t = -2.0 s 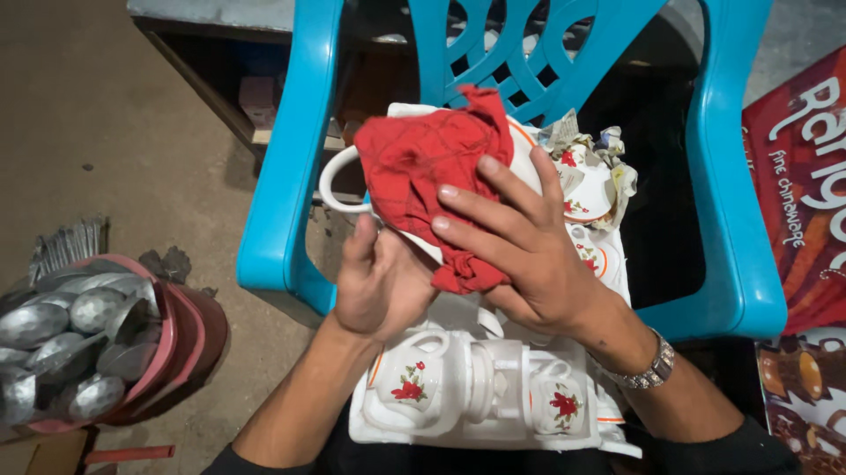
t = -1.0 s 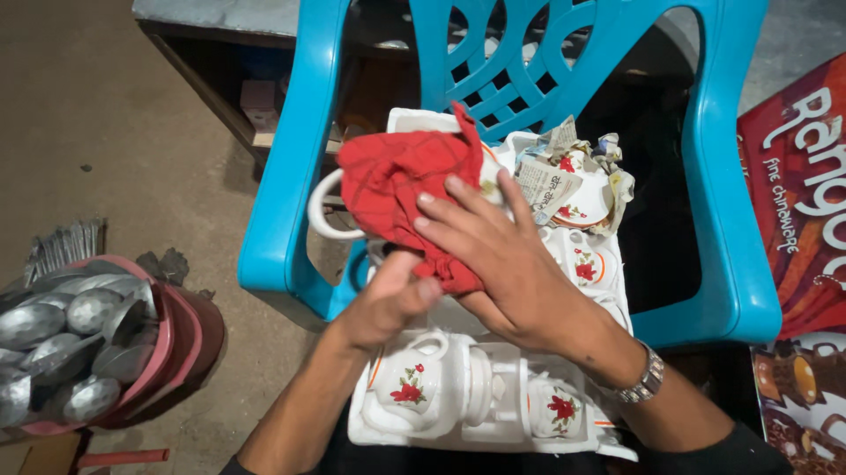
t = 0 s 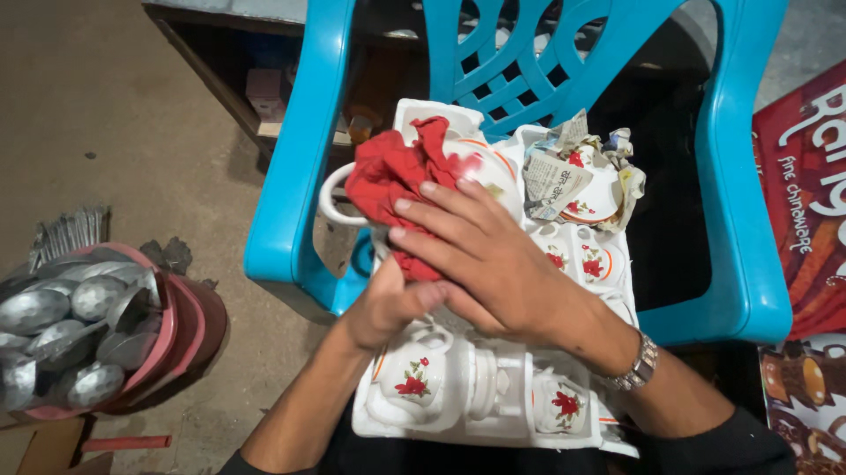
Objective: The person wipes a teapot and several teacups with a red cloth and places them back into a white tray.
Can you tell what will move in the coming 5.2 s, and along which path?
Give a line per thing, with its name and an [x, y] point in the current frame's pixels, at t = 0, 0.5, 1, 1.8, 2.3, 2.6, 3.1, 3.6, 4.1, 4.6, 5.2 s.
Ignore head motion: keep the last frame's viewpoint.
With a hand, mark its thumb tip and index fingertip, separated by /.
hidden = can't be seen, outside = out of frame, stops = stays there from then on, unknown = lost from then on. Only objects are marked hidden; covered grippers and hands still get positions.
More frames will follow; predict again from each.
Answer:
white teapot with red flowers: [443, 205] [445, 223] [445, 222] [443, 216] [442, 218] [452, 218] [453, 221] [451, 226] [453, 226] [463, 220] [456, 225]
red cloth: [403, 185] [426, 182] [433, 172] [476, 172] [464, 170] [489, 167] [494, 165] [488, 170] [489, 171] [517, 164] [479, 181]
left hand: [428, 295]/[457, 211] [477, 325]/[488, 238] [455, 303]/[477, 222] [455, 283]/[468, 228] [452, 282]/[466, 224] [461, 289]/[476, 242] [466, 298]/[486, 260] [468, 302]/[480, 277] [468, 302]/[483, 274] [467, 303]/[488, 263] [463, 276]/[480, 223]
right hand: [439, 283]/[403, 223] [463, 208]/[447, 154] [478, 214]/[460, 161] [457, 265]/[491, 148] [495, 225]/[486, 162] [529, 210]/[523, 151] [510, 204]/[524, 155] [495, 226]/[516, 151] [509, 226]/[519, 153] [537, 193]/[539, 145] [519, 224]/[502, 173]

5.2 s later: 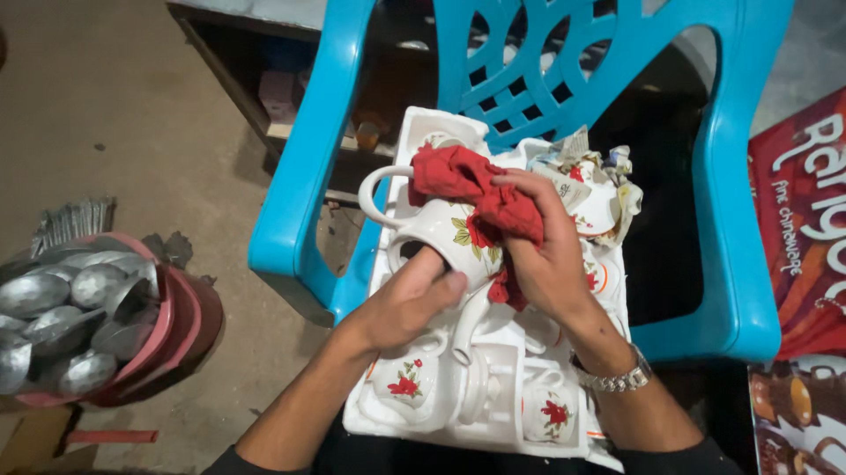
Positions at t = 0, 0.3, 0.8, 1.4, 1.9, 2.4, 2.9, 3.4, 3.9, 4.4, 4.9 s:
white teapot with red flowers: [452, 230] [446, 219] [467, 212] [481, 190] [453, 194] [446, 186] [445, 187] [438, 203] [447, 199] [377, 125] [207, 106]
red cloth: [476, 189] [488, 174] [530, 168] [561, 159] [511, 190] [485, 208] [504, 182] [492, 243] [533, 218] [518, 187] [431, 235]
left hand: [457, 279]/[476, 230] [434, 246]/[480, 252] [438, 244]/[481, 247] [355, 181]/[438, 158] [437, 254]/[479, 232] [378, 222]/[442, 177] [354, 201]/[417, 171] [363, 195]/[420, 170] [363, 184]/[422, 166] [227, 153]/[288, 115] [91, 170]/[130, 117]
right hand: [513, 232]/[498, 181] [489, 219]/[511, 169] [533, 218]/[500, 197] [561, 215]/[527, 181] [467, 246]/[468, 199] [445, 236]/[484, 147] [471, 246]/[446, 199] [475, 223]/[468, 148] [550, 140]/[500, 126] [526, 157]/[538, 138] [464, 283]/[428, 250]

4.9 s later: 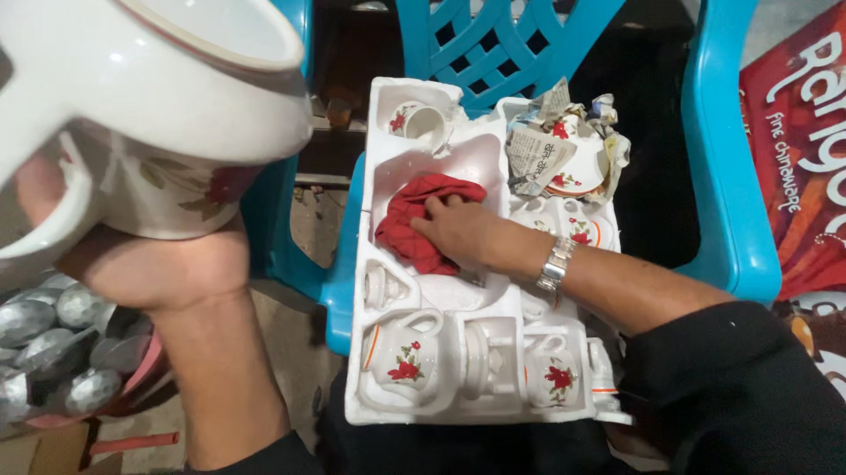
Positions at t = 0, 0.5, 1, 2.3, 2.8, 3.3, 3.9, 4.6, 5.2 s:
white teapot with red flowers: [159, 106] [152, 126] [171, 132] [364, 140] [419, 198] [452, 220] [507, 194] [452, 208] [453, 204]
red cloth: [423, 218] [427, 242] [432, 253] [490, 135] [474, 187] [451, 206] [617, 109] [454, 186] [469, 187]
left hand: [41, 188]/[75, 126] [25, 196]/[58, 125] [32, 232]/[73, 148] [248, 144]/[319, 110] [346, 161]/[400, 142] [410, 172]/[466, 181] [448, 182]/[415, 128] [410, 143]/[426, 135] [407, 135]/[427, 130]
right hand: [460, 264]/[421, 234] [446, 235]/[440, 216] [436, 238]/[435, 226] [558, 182]/[563, 86] [461, 246]/[461, 188] [441, 241]/[450, 173] [611, 90]/[594, 93] [459, 231]/[425, 169] [468, 252]/[416, 208]

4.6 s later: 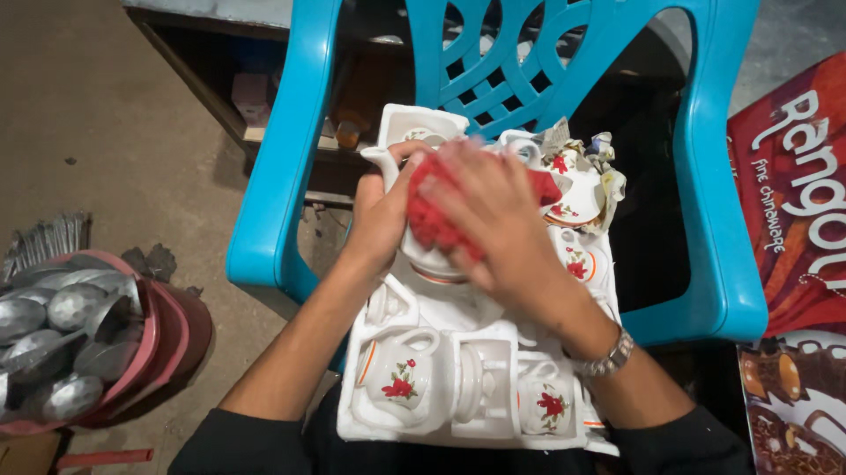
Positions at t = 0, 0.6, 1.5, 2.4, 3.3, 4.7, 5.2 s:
white teapot with red flowers: [452, 222] [454, 218] [454, 218] [443, 186] [454, 178] [477, 227] [486, 192]
red cloth: [456, 201] [470, 202] [475, 198] [458, 198] [507, 169] [470, 161] [593, 128]
left hand: [416, 158]/[431, 152] [413, 151]/[432, 148] [408, 152]/[430, 156] [376, 138]/[418, 139] [424, 165]/[444, 145] [472, 232]/[467, 166] [431, 165]/[403, 122]
right hand: [458, 244]/[430, 182] [466, 265]/[419, 219] [466, 241]/[435, 199] [461, 268]/[479, 190] [526, 209]/[523, 167] [456, 194]/[459, 125] [556, 138]/[566, 131]

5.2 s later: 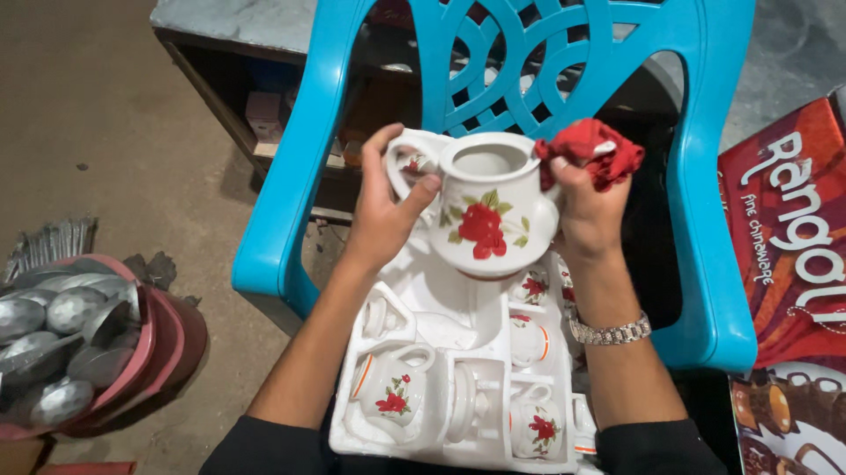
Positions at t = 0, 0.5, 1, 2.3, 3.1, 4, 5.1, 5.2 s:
white teapot with red flowers: [489, 208] [461, 210] [456, 225] [457, 246] [452, 244] [454, 254] [451, 251] [448, 250]
red cloth: [592, 153] [544, 163] [533, 182] [458, 237] [448, 214] hidden hidden hidden
left hand: [437, 180]/[412, 139] [400, 175]/[382, 201] [405, 202]/[401, 221] [424, 267]/[409, 262] [424, 267]/[413, 266] [430, 272]/[415, 267] [432, 269]/[414, 262] [430, 268]/[413, 260]
right hand: [557, 161]/[566, 154] [515, 170]/[526, 152] [507, 189]/[508, 170] [447, 287]/[447, 249] [486, 233]/[487, 205] [466, 274]/[454, 271] [451, 276]/[440, 266] [452, 278]/[441, 268]

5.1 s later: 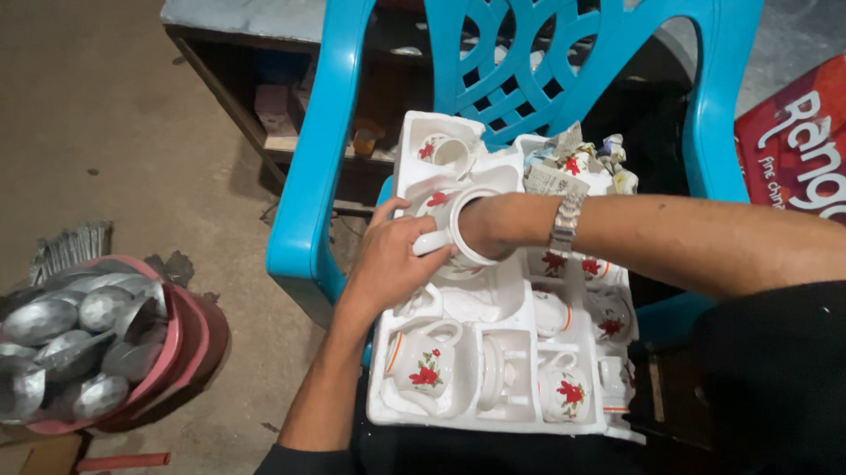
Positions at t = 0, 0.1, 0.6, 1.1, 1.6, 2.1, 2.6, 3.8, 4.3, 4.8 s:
red cloth: hidden hidden hidden hidden hidden [500, 52] [505, 211] [536, 138] [521, 72] [459, 200]
right hand: [468, 260]/[456, 251] [469, 262]/[458, 253] [479, 261]/[465, 249] [472, 257]/[458, 252] [493, 245]/[490, 241] [548, 75]/[528, 78] [526, 163]/[508, 153] [580, 35]/[559, 63] outside [474, 222]/[449, 184]

